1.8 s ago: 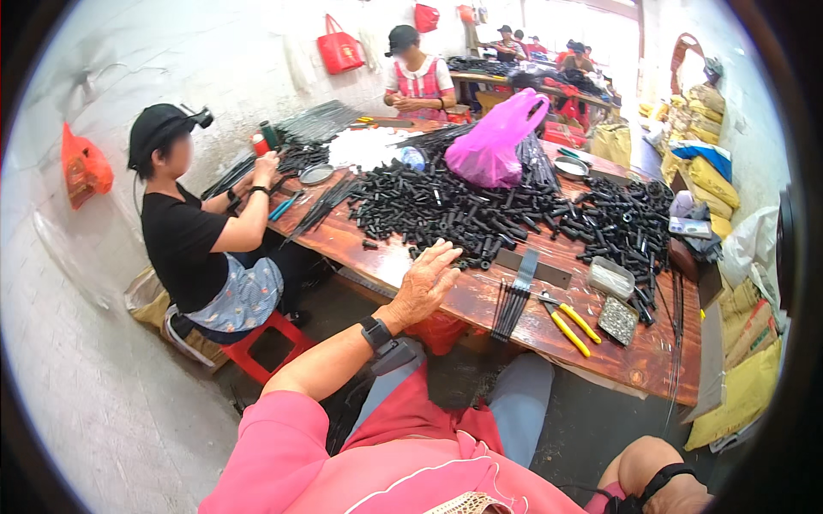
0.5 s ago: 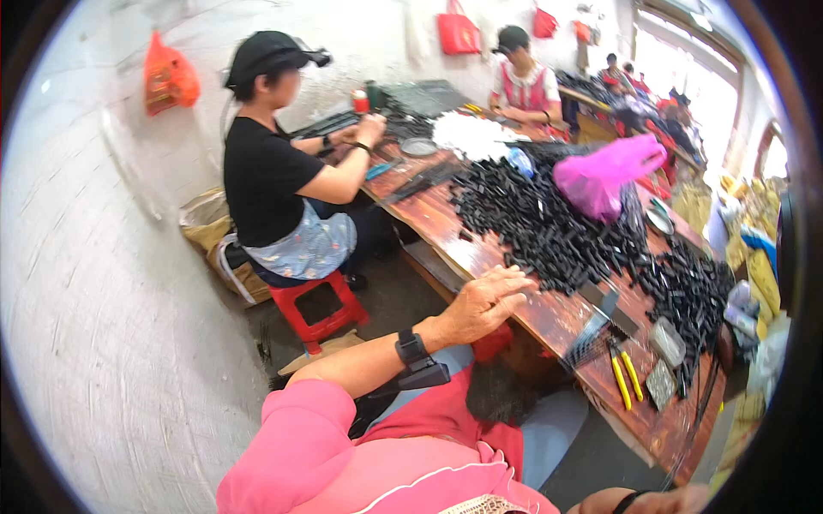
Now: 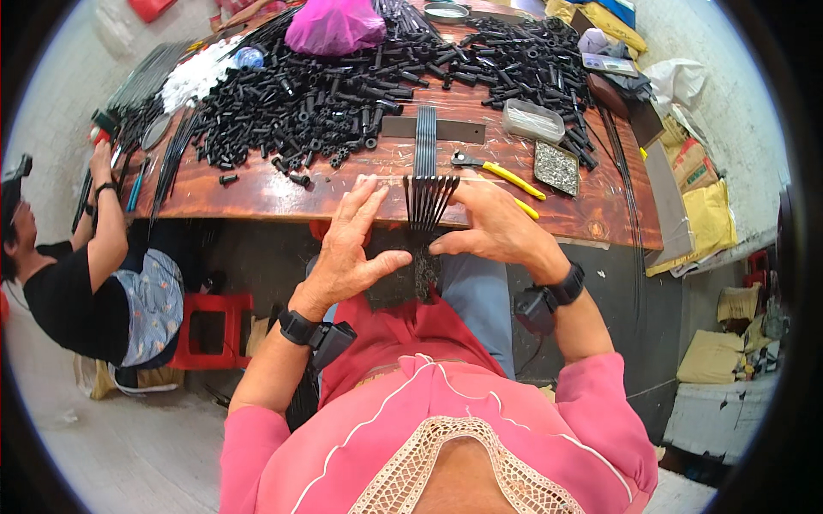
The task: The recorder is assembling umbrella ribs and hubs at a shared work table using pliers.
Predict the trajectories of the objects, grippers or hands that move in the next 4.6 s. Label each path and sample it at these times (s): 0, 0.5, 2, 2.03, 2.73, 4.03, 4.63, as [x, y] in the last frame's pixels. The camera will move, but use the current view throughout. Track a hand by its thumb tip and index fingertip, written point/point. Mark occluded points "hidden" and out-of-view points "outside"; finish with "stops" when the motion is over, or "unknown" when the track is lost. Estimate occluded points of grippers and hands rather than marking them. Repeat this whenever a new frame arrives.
bundle of black umbrella ribs with wires: [426, 180] [422, 153] [350, 256] [356, 258] [501, 196] [391, 245] [417, 363]
left hand: [406, 260]/[387, 193] [435, 241]/[445, 214] [229, 206]/[248, 205] [233, 213]/[251, 211] [377, 307]/[389, 300] [332, 90]/[380, 84] [355, 277]/[359, 265]
right hand: [439, 237]/[439, 192] [411, 208]/[418, 186] [364, 331]/[347, 280] [348, 337]/[335, 274] [511, 169]/[499, 162] [380, 278]/[369, 269] [386, 292]/[382, 302]

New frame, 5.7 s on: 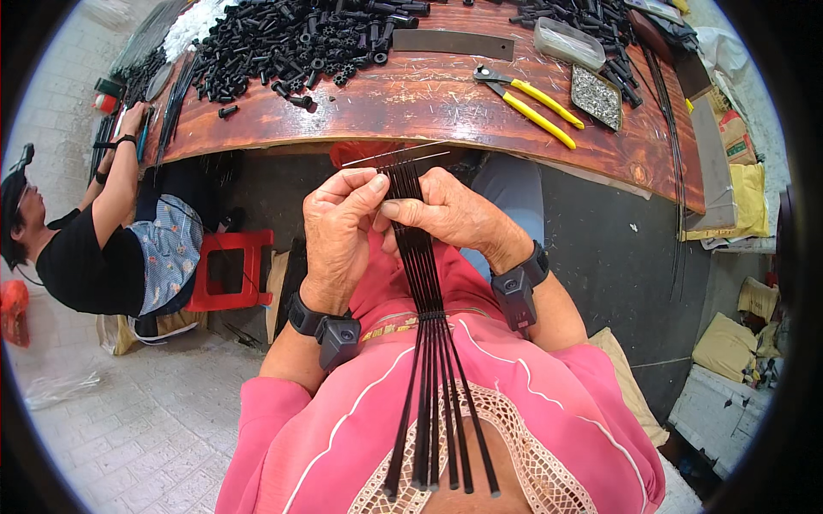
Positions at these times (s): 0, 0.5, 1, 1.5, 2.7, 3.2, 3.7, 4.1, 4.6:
bundle of black umbrella ribs with wires: [427, 296] [430, 281] [431, 280] [427, 283] [427, 291] [421, 292] [421, 283] [423, 274] [423, 268]
right hand: [385, 210]/[385, 229] [391, 191]/[389, 213] [398, 205]/[391, 225] [380, 211]/[382, 235] [381, 220]/[383, 241] [390, 222]/[385, 242] [392, 210]/[388, 233] [399, 206]/[392, 228] [406, 202]/[397, 222]

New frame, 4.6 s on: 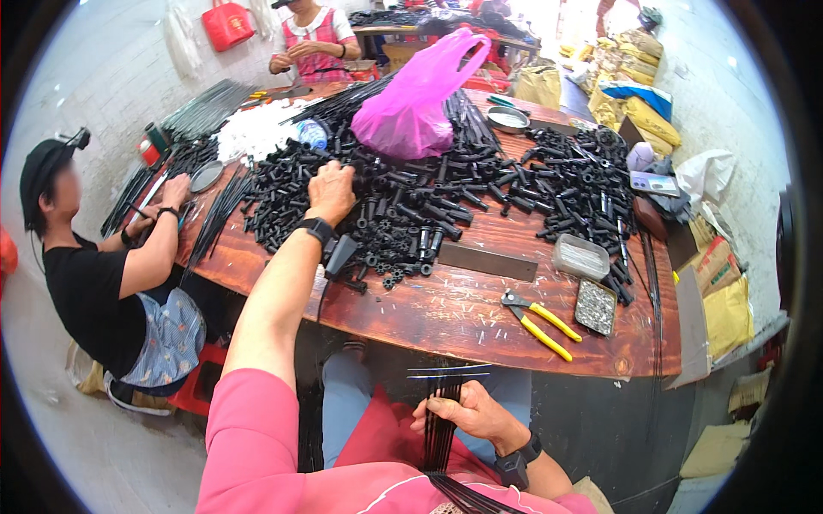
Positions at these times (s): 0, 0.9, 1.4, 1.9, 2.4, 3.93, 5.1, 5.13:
short black plastic hub: hidden hidden hidden [392, 343] [406, 359] [405, 361] [412, 357] [411, 355]
long black plastic runner hub: hidden [344, 266] [352, 283] [356, 335] [370, 350] [366, 357] [376, 366] [376, 366]
left hand: [345, 185]/[348, 175] [362, 270]/[353, 272] [364, 289]/[355, 284] [387, 342]/[389, 319] [400, 362]/[405, 333] [398, 371]/[400, 340] [417, 368]/[416, 351] [416, 368]/[415, 352]
right hand: [431, 402]/[419, 414] [421, 417]/[413, 430] [418, 417]/[411, 431] [420, 409]/[410, 423] [422, 410]/[412, 423] [421, 411]/[413, 427] [421, 403]/[417, 412] [420, 402]/[417, 410]

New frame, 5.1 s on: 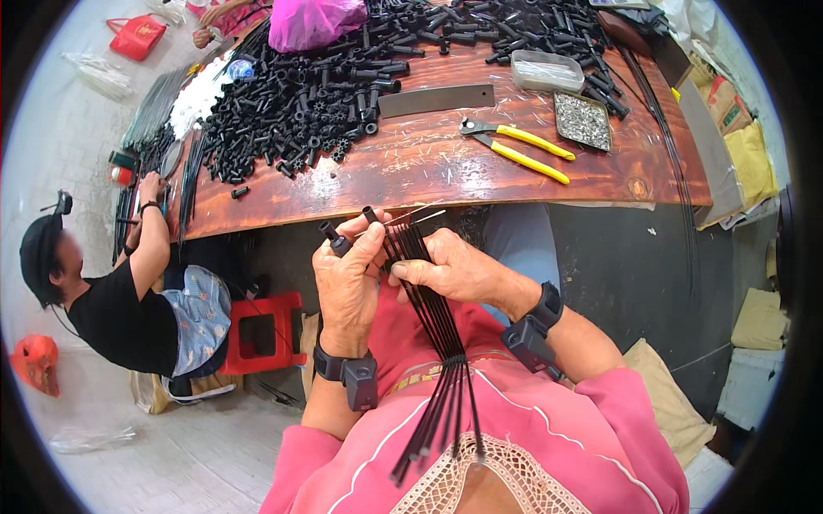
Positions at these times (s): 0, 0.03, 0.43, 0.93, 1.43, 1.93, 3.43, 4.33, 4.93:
short black plastic hub: [372, 217] [370, 216] [365, 215] [372, 224] [370, 226] [365, 231] [397, 209] [400, 204] [401, 213]
long black plastic runner hub: [336, 239] [335, 238] [331, 246] [339, 250] [340, 250] [335, 253] [351, 245] [374, 167] [383, 176]
left hand: [378, 228]/[377, 211] [378, 228]/[376, 212] [368, 226]/[365, 212] [365, 237]/[369, 221] [357, 241]/[373, 218] [349, 248]/[351, 218] [394, 240]/[382, 197] [367, 168]/[374, 154] [390, 182]/[395, 157]
right hand: [401, 268]/[405, 281] [400, 267]/[405, 279] [399, 248]/[422, 263] [397, 253]/[399, 263] [395, 256]/[403, 268] [389, 265]/[404, 274] [404, 247]/[388, 218] [412, 242]/[398, 232] [408, 236]/[397, 229]

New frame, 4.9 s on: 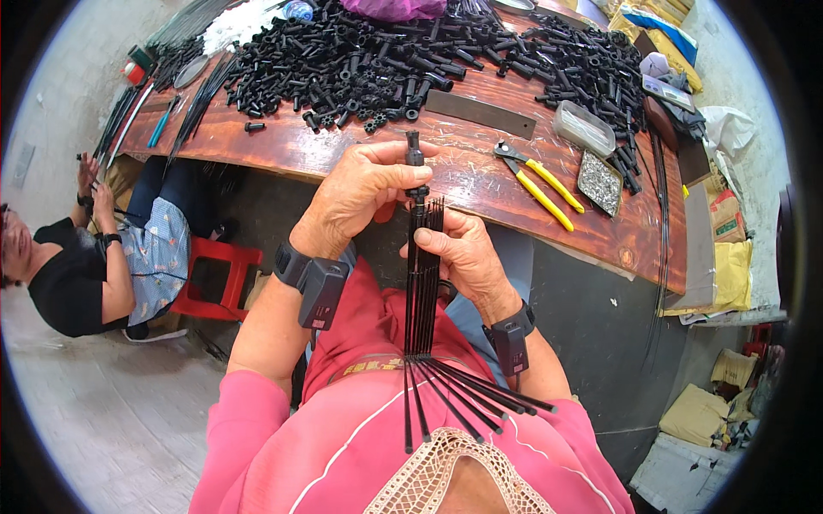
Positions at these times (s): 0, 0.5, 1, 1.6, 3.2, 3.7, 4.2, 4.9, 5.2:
bundle of black umbrella ribs with wires: [419, 328] [419, 329] [420, 328] [425, 328] [431, 319] [425, 317] [388, 263] [381, 259] [380, 260]
long black plastic runner hub: [415, 164] [415, 171] [421, 173] [428, 185] [400, 187] [417, 175] [378, 154] [369, 160] [367, 165]
left hand: [422, 173]/[431, 152] [417, 176]/[434, 149] [424, 186]/[438, 144] [423, 209]/[439, 139] [393, 234]/[400, 187] [371, 337]/[410, 225] [386, 183]/[377, 168] [370, 188]/[366, 176] [365, 194]/[363, 181]
right hand: [419, 230]/[408, 219] [419, 232]/[411, 224] [421, 235]/[413, 222] [428, 232]/[416, 227] [408, 250]/[395, 232] [416, 233]/[407, 214] [379, 209]/[372, 183] [375, 222]/[390, 224] [381, 223]/[388, 236]

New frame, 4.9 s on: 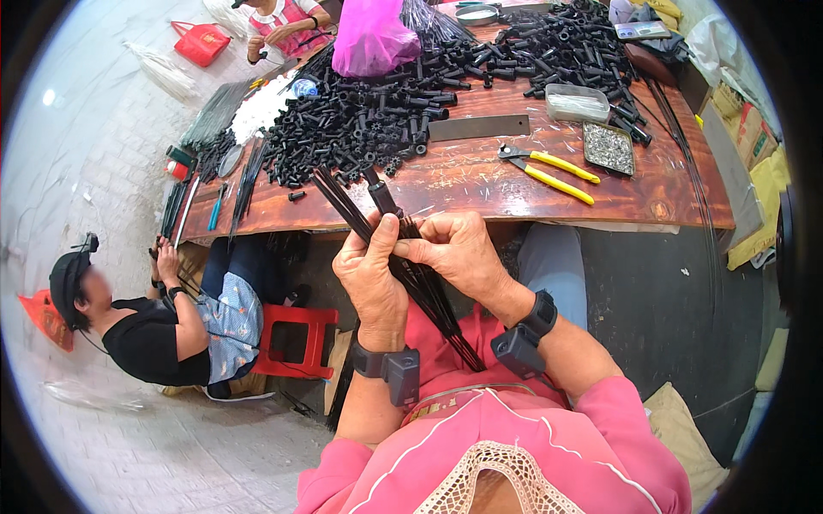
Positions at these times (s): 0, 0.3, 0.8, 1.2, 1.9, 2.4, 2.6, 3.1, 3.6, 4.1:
bundle of black umbrella ribs with wires: [414, 276] [412, 277] [409, 276] [396, 280] [393, 279] [392, 279] [390, 278] [387, 280] [393, 271] [393, 271]
long black plastic runner hub: [382, 197] [380, 200] [375, 203] [356, 204] [355, 206] [349, 199] [350, 204] [353, 212] [361, 208] [368, 210]
left hand: [387, 218]/[383, 210] [384, 224]/[382, 214] [366, 224]/[383, 219] [367, 218]/[374, 217] [349, 223]/[363, 219] [342, 215]/[365, 207] [339, 219]/[369, 211] [333, 224]/[377, 218] [341, 220]/[388, 218] [342, 223]/[400, 223]
right hand: [402, 246]/[418, 246] [404, 245]/[416, 255] [400, 242]/[401, 250] [381, 245]/[391, 259] [379, 249]/[378, 241] [369, 247]/[377, 240] [370, 248]/[376, 240] [374, 262]/[398, 259] [382, 260]/[401, 250] [390, 272]/[371, 224]

